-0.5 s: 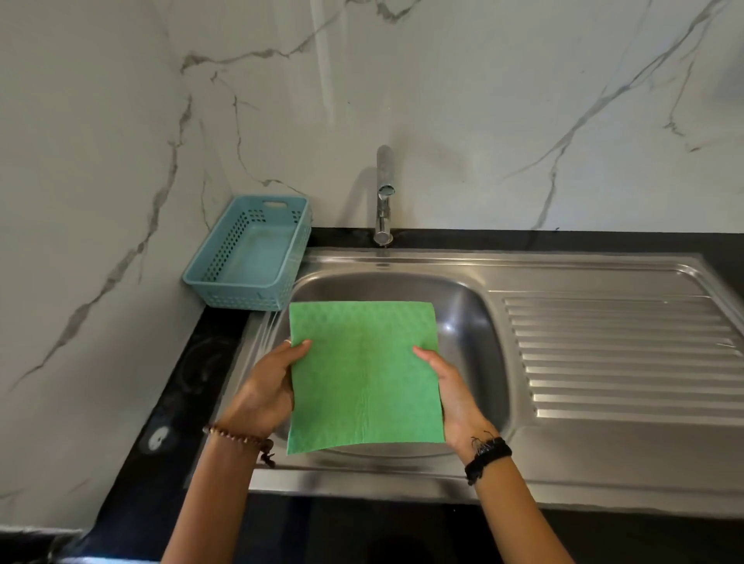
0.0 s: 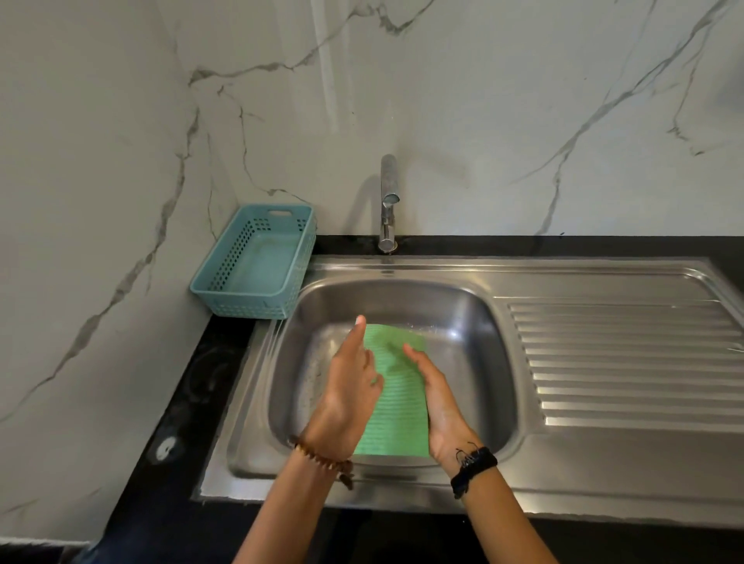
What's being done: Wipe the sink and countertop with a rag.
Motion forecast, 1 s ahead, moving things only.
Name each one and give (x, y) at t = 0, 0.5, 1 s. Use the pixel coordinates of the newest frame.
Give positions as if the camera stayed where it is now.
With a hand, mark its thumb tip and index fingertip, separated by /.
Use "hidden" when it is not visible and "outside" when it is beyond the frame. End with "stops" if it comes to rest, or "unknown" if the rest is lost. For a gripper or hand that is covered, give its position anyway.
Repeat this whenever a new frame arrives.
green sponge cloth: (393, 391) (359, 375) (257, 231)
left hand: (368, 326)/(392, 320) (328, 379)/(331, 353) (231, 239)/(224, 202)
right hand: (401, 347)/(371, 359) (361, 357)/(348, 340) (267, 229)/(275, 188)

